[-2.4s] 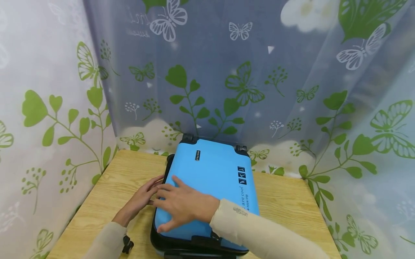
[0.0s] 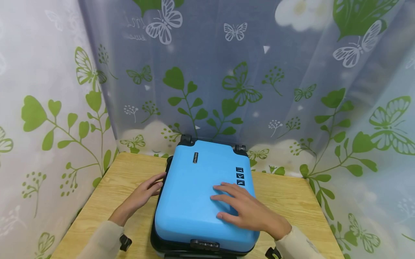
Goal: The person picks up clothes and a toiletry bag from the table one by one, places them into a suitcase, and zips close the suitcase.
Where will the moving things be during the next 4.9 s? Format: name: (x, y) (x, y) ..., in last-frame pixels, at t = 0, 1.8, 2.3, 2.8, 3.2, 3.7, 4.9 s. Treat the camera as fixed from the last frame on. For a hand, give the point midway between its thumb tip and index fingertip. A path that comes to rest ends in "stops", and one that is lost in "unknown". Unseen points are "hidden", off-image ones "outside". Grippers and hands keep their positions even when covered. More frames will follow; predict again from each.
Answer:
right hand: (214, 203) (252, 181) (250, 180) (248, 181) (249, 180) (249, 183) (253, 178)

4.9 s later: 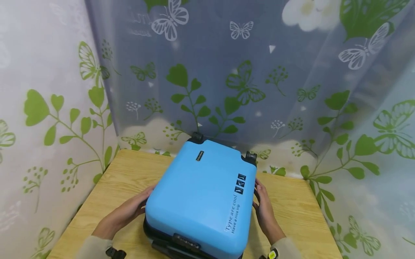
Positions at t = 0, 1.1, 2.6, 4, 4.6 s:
left hand: (159, 183) (156, 198) (153, 205) (148, 208) (148, 200)
right hand: (255, 178) (252, 170) (254, 167) (255, 172) (261, 187)

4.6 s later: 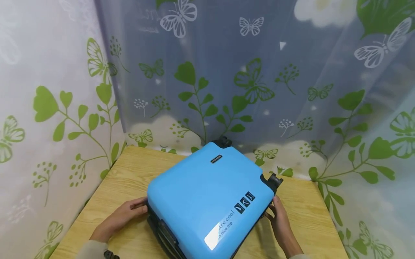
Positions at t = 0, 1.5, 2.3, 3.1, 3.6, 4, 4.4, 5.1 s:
blue hard-shell suitcase: (209, 198) (218, 196) (218, 196) (220, 194) (218, 192) (218, 192) stops
left hand: (153, 198) (164, 175) (167, 175) (172, 169) (175, 162) stops
right hand: (268, 188) (293, 208) (281, 185) (279, 191) (277, 201) (278, 196) (274, 193) (275, 193)

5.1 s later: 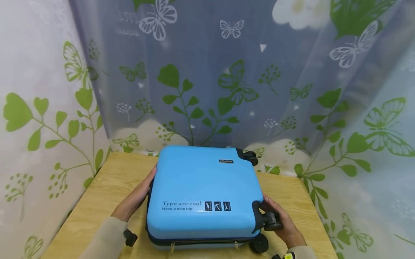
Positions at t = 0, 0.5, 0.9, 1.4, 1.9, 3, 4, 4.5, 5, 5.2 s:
blue hard-shell suitcase: (204, 191) (204, 192) (205, 189) (206, 184) (205, 184) (206, 180) stops
left hand: (160, 163) (159, 168) (160, 167) (163, 161) (164, 161) (166, 160) (170, 180) (167, 197) (169, 213) (169, 219)
right hand: (262, 192) (261, 192) (260, 190) (259, 187) (258, 187) (246, 182) (225, 192) (223, 195) unknown

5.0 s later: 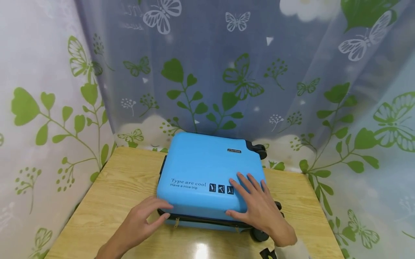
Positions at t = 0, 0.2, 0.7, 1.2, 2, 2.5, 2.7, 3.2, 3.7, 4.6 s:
left hand: (174, 207) (174, 214) (175, 221) (180, 223) (164, 217) (154, 208) (152, 203) (156, 187) (159, 177) (167, 156)

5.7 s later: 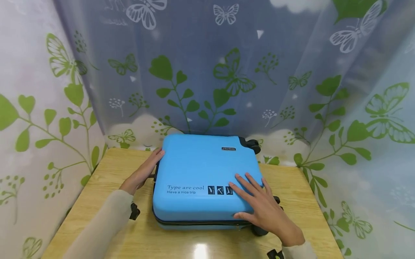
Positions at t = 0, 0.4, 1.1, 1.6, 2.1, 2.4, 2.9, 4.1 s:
blue hard-shell suitcase: (207, 178) (211, 181) (213, 182) (213, 182) (212, 182) (211, 184) (209, 189) (208, 188)
left hand: (165, 148) (165, 155) (167, 148) (170, 144) (167, 145) (164, 148) (159, 156) (160, 151)
right hand: (230, 196) (237, 197) (234, 197) (243, 198) (243, 196) (243, 196) (248, 196) (260, 203)

